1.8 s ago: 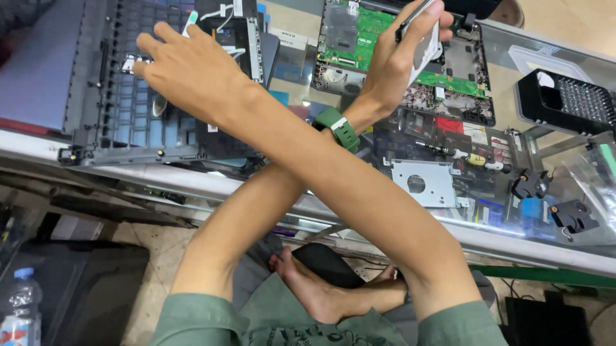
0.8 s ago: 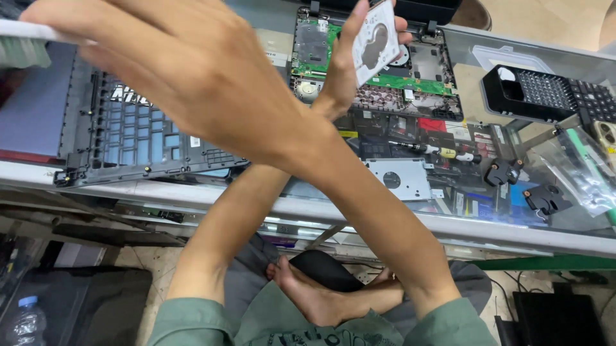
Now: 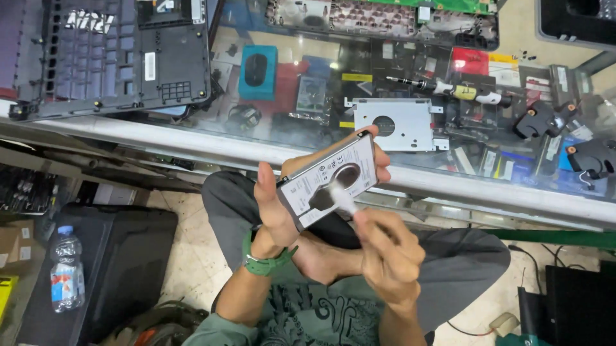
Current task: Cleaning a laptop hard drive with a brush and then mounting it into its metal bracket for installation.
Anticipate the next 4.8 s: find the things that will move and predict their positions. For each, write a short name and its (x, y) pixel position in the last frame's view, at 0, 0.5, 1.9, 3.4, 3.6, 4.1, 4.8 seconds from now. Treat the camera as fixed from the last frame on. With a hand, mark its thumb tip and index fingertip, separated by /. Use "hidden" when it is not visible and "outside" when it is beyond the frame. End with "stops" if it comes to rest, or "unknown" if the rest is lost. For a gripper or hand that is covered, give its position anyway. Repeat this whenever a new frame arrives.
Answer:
laptop hard drive: (328, 181) (346, 193) (356, 207) (343, 194) (347, 199) (348, 199) (339, 198)
green and white toothbrush: (360, 217) (362, 231) (368, 236) (363, 245) (395, 225) (390, 219) (414, 259)
left hand: (262, 168)/(372, 137) (288, 175)/(386, 158) (311, 200)/(399, 174) (299, 191)/(381, 155) (302, 193)/(385, 158) (307, 196)/(386, 158) (287, 182)/(379, 153)
right hand: (361, 226)/(360, 215) (366, 245)/(359, 233) (364, 247)/(364, 239) (365, 256)/(358, 245) (392, 234)/(398, 218) (388, 234)/(391, 215) (417, 268)/(417, 250)

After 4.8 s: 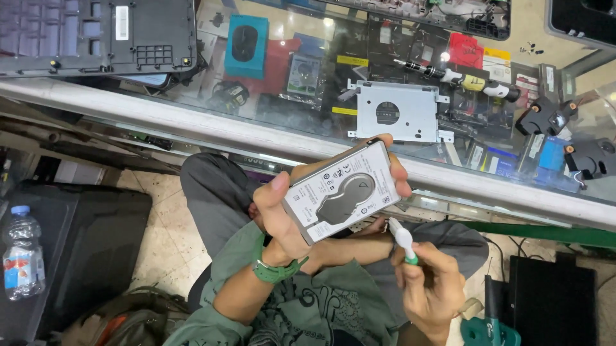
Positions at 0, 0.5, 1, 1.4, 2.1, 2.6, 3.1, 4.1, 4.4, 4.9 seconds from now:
laptop hard drive: (342, 192) (348, 195) (345, 191) (357, 202) (378, 215) (378, 252) (385, 267) (332, 218) (336, 223) (318, 207)
green and white toothbrush: (411, 258) (374, 257) (393, 247) (421, 236) (370, 262) (445, 262) (453, 276) (367, 250) (356, 256) (358, 269)
left hand: (285, 172)/(386, 145) (288, 182)/(389, 154) (291, 188)/(381, 157) (330, 193)/(401, 173) (346, 203)/(417, 181) (358, 242)/(409, 202) (329, 287)/(419, 243) (285, 189)/(341, 200) (282, 195)/(268, 196) (273, 178)/(355, 190)
right hand: (413, 267)/(413, 247) (383, 255)/(393, 242) (384, 256)/(396, 250) (406, 244)/(414, 239) (383, 257)/(388, 254) (430, 271)/(429, 226) (419, 269)/(412, 256) (373, 257)/(368, 243) (368, 266)/(357, 251) (362, 270)/(346, 259)

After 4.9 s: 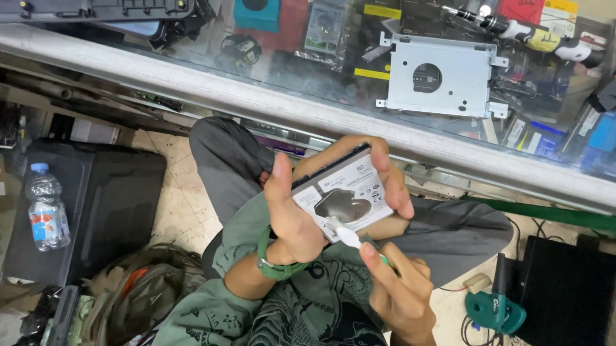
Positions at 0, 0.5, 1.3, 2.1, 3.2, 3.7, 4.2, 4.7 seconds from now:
laptop hard drive: (340, 194) (352, 203) (385, 217) (353, 214) (331, 193) (348, 204) (429, 254) (380, 221)
green and white toothbrush: (377, 256) (392, 242) (410, 239) (386, 238) (366, 271) (433, 247) (464, 242) (429, 271)
left hand: (287, 156)/(387, 175) (297, 177)/(316, 184) (353, 195)/(433, 207) (296, 204)/(407, 197) (243, 165)/(349, 168) (270, 166)/(371, 182) (408, 250)/(430, 228) (408, 272)/(383, 191)
right hand: (381, 256)/(365, 244) (398, 249)/(390, 239) (406, 245)/(406, 234) (385, 243)/(387, 229) (379, 264)/(367, 252) (411, 253)/(408, 218) (429, 243)/(431, 227) (395, 266)/(414, 238)

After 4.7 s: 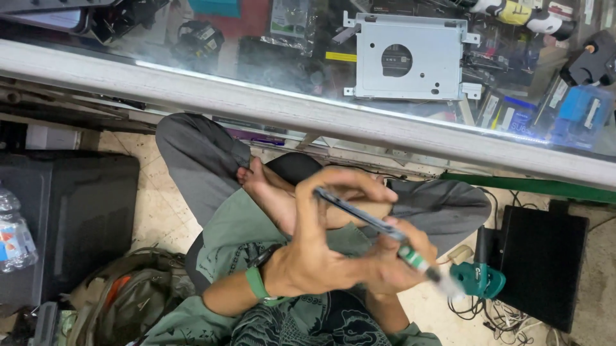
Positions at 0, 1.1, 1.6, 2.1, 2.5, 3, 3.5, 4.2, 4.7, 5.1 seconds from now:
laptop hard drive: (358, 213) (312, 222) (306, 206) (293, 195) (299, 204) (288, 195) (276, 193) (311, 204) (301, 199) (288, 185)
green and white toothbrush: (412, 258) (385, 231) (404, 231) (324, 270) (358, 238) (350, 241) (349, 262) (357, 240) (337, 267) (386, 231)
left hand: (386, 269)/(356, 185) (272, 246)/(360, 183) (270, 229)/(361, 171) (242, 189)/(337, 153) (293, 210)/(340, 160) (282, 198)/(325, 150) (214, 203)/(311, 143) (265, 218)/(364, 154) (236, 210)/(349, 140) (215, 199)/(330, 123)
right hand: (378, 256)/(395, 226) (377, 237)/(379, 219) (400, 233)/(415, 213) (334, 269)/(322, 256) (366, 237)/(364, 233) (355, 252)/(354, 232) (354, 256)/(356, 253) (357, 254)/(360, 249) (364, 260)/(356, 259) (380, 242)/(383, 234)

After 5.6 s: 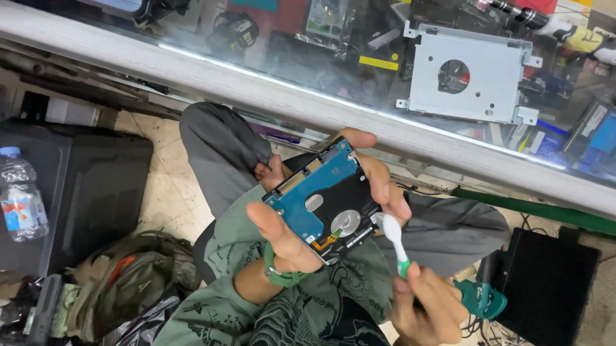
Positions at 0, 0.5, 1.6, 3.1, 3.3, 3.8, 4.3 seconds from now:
laptop hard drive: (322, 201) (353, 199) (345, 212) (378, 226) (381, 224) (379, 246) (401, 219)
green and white toothbrush: (404, 267) (387, 279) (409, 273) (413, 272) (388, 290) (469, 267) (420, 306)
left hand: (250, 208)/(369, 142) (289, 193)/(350, 159) (295, 197)/(365, 206) (346, 257)/(431, 194) (344, 253)/(436, 200) (371, 315)/(428, 200) (421, 295)/(433, 178)
right hand: (391, 281)/(397, 275) (393, 280)/(397, 274) (415, 274)/(427, 266) (405, 279)/(417, 272) (395, 287)/(407, 280) (439, 281)/(439, 252) (376, 258)/(392, 254)

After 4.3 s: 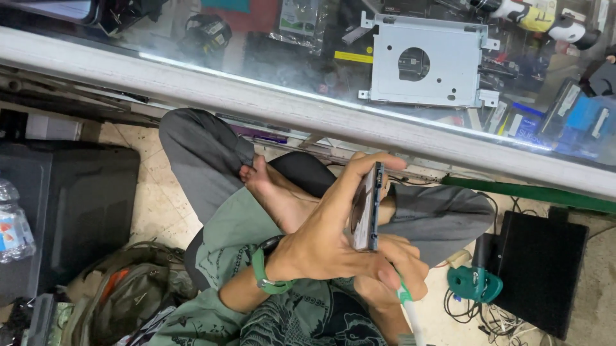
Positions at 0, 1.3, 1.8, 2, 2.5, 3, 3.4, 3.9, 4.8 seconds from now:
laptop hard drive: (367, 207) (362, 197) (350, 185) (354, 192) (336, 188) (333, 180) (304, 184) (294, 178) (126, 182)
green and white toothbrush: (403, 293) (392, 234) (381, 253) (391, 249) (399, 236) (356, 246) (360, 290) (410, 248) (360, 127)
left hand: (386, 279)/(398, 164) (320, 182)/(394, 145) (297, 161)/(323, 148) (304, 172)/(382, 152) (283, 183)/(362, 162) (278, 153)/(335, 149) (219, 158)/(262, 144) (213, 153)/(250, 139) (38, 246)/(85, 151)
right hand: (359, 249)/(374, 244) (421, 230)/(406, 225) (411, 251)/(385, 246) (422, 249)/(398, 245) (422, 243)/(400, 238) (382, 251)/(359, 245) (360, 289)/(355, 286) (403, 246)/(403, 252) (360, 156)/(362, 118)

